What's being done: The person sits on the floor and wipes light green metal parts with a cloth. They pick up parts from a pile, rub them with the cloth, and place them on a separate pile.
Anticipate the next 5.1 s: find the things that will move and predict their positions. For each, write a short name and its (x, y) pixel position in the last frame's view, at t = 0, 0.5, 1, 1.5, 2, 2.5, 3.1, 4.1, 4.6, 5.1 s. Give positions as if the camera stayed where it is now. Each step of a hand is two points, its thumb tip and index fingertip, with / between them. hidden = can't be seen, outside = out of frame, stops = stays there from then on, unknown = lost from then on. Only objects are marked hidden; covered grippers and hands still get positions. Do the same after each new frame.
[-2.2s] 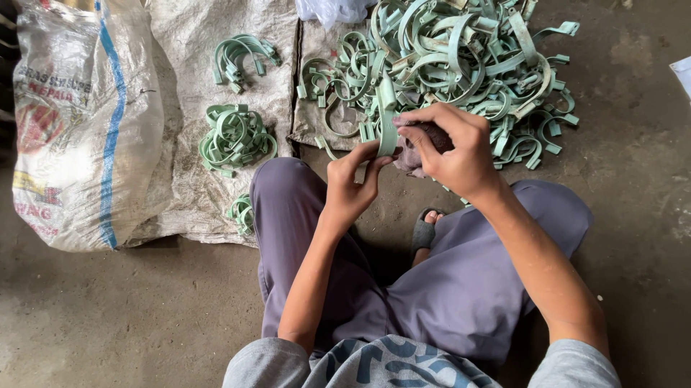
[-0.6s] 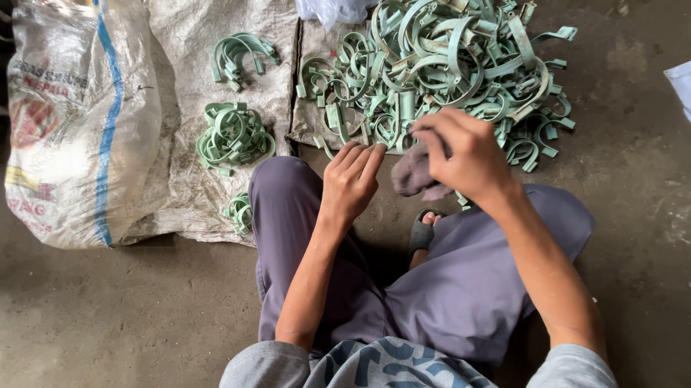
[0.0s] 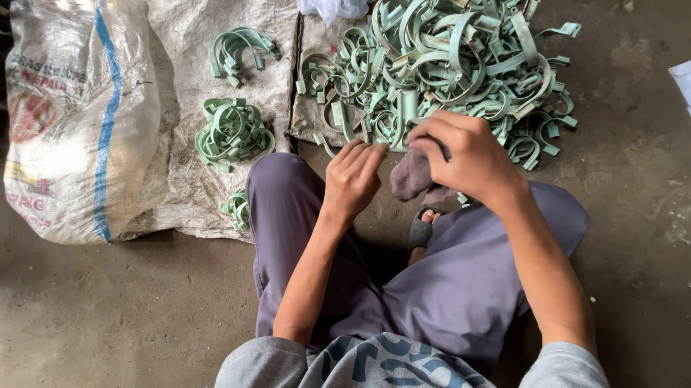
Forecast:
light green U-shaped metal clamp: (382, 138) (417, 155) (398, 156) (411, 132) (397, 127) (395, 129) (397, 134) (387, 128) stops
mauve wiping cloth: (417, 174) (428, 177) (402, 180) (433, 149) (420, 169) (415, 172) (412, 178) (403, 185) (398, 176) (423, 139)
left hand: (378, 150)/(386, 147) (405, 167)/(404, 167) (388, 161)/(401, 171) (400, 170)/(408, 154) (397, 157)/(391, 170) (389, 161)/(391, 157) (395, 163)/(391, 160) (379, 154)/(383, 160) (376, 156)/(383, 161) (380, 162)/(384, 166)
right hand: (410, 135)/(410, 136) (408, 138)/(407, 98) (402, 124)/(398, 130) (429, 94)/(427, 89) (416, 109)/(432, 100) (392, 127)/(404, 129) (399, 120)/(411, 129) (376, 130)/(386, 137) (385, 163)/(385, 149) (404, 140)/(390, 137)

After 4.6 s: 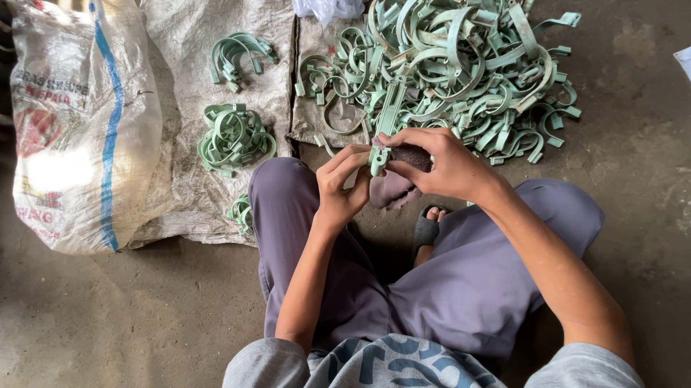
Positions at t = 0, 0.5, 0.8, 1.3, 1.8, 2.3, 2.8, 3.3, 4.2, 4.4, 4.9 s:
light green U-shaped metal clamp: (385, 127) (386, 132) (387, 133) (389, 134) (390, 142) (392, 144) (391, 141) (381, 142) (379, 162) (383, 163) (365, 152)
mauve wiping cloth: (398, 176) (422, 137) (433, 129) (411, 156) (440, 141) (448, 127) (446, 141) (447, 137) (453, 125) (420, 159) (411, 151)
left hand: (375, 156)/(382, 162) (380, 162)/(383, 166) (380, 164)/(383, 170) (384, 166)/(386, 170) (383, 169)/(392, 171) (390, 174)/(400, 176) (392, 176)/(401, 176) (375, 165)/(388, 177) (358, 145)/(359, 117) (409, 167)/(384, 134) (384, 155)/(388, 137)
right hand: (385, 164)/(384, 149) (403, 139)/(389, 136) (402, 138)/(390, 142) (400, 135)/(391, 139) (453, 90)/(450, 72) (428, 108)/(428, 90) (434, 105)/(437, 100) (412, 149)/(417, 119) (410, 122)/(421, 125) (402, 127)/(414, 126) (392, 128)/(402, 129)

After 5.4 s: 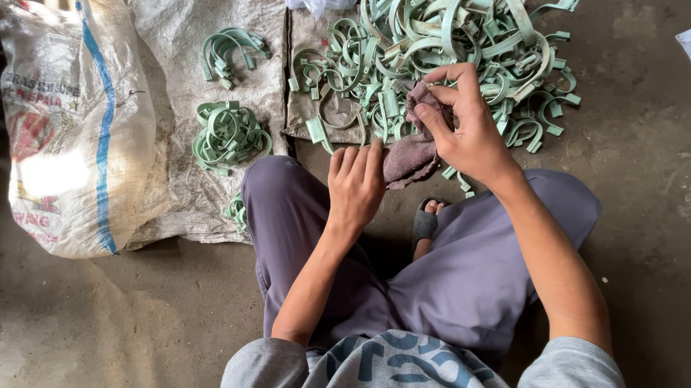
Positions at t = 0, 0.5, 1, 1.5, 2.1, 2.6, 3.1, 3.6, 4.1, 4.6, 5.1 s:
light green U-shaped metal clamp: (356, 149) (359, 150) (355, 149) (354, 149) (339, 144) (369, 127) (365, 126) (368, 129) stops
mauve wiping cloth: (417, 143) (422, 139) (410, 144) (409, 151) (404, 165) (402, 152) (398, 148) (398, 148) (392, 159) (403, 144) (404, 138)
left hand: (383, 151)/(378, 140) (389, 156)/(388, 151) (382, 157)/(382, 151) (367, 166)/(380, 154) (355, 153)/(364, 144) (359, 141)/(367, 139) (351, 138)/(362, 140) (357, 141)/(369, 142) stops
right hand: (417, 109)/(428, 85) (406, 102)/(414, 93) (391, 115)/(399, 102) (398, 116)/(394, 109) (387, 136)/(380, 135) (397, 108)/(394, 97) (386, 107)/(383, 92) (384, 113)/(393, 102) (380, 116)/(386, 112) (393, 95)/(401, 91) (396, 97)/(398, 90)

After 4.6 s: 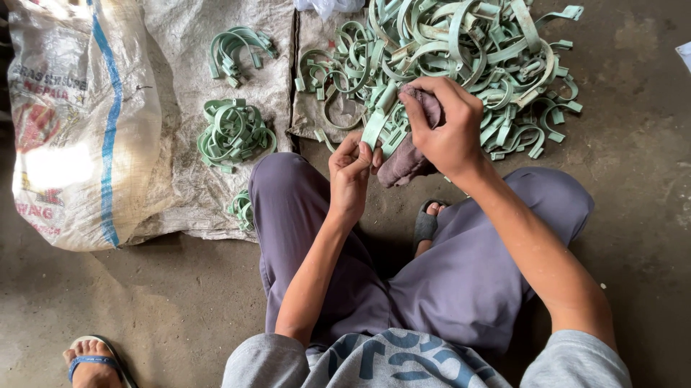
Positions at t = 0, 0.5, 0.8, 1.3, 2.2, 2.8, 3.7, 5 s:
light green U-shaped metal clamp: (376, 126) (377, 128) (376, 128) (388, 135) (369, 139) (398, 151) (411, 150) (413, 154)
mauve wiping cloth: (412, 140) (415, 134) (410, 145) (421, 142) (423, 149) (452, 123) (435, 132) (454, 130)
left hand: (366, 138)/(377, 140) (363, 139)/(374, 143) (363, 139)/(375, 143) (377, 145)/(388, 149) (392, 153)/(391, 151) (401, 160)/(407, 165) (417, 162)/(418, 172) (414, 169)/(425, 173)
right hand: (405, 93)/(412, 89) (409, 94)/(410, 86) (394, 112)/(397, 104) (407, 100)/(410, 95) (416, 107)/(415, 103) (445, 80)/(451, 73) (425, 102)/(425, 96) (452, 75)/(452, 73)

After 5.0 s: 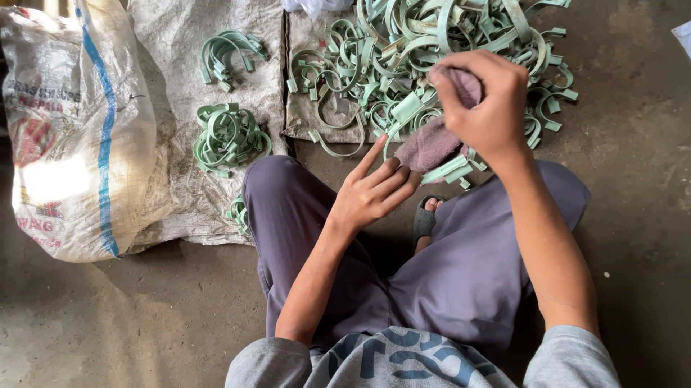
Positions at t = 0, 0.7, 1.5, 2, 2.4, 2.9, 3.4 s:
light green U-shaped metal clamp: (402, 153) (372, 146) (364, 140) (344, 132) (343, 134) (338, 132) (352, 121)
mauve wiping cloth: (441, 127) (409, 143) (403, 146) (409, 151) (408, 136) (396, 157) (406, 146)
left hand: (403, 168)/(414, 172) (372, 181)/(383, 171) (366, 151)/(357, 144) (327, 144)/(334, 139) (333, 145)/(333, 135) (326, 141)/(327, 131) (321, 134)/(342, 136)
right hand: (436, 73)/(436, 70) (405, 93)/(411, 89) (409, 87)/(415, 76) (404, 96)/(405, 87) (391, 108)/(390, 102) (380, 116)/(381, 111) (390, 109)/(392, 101)

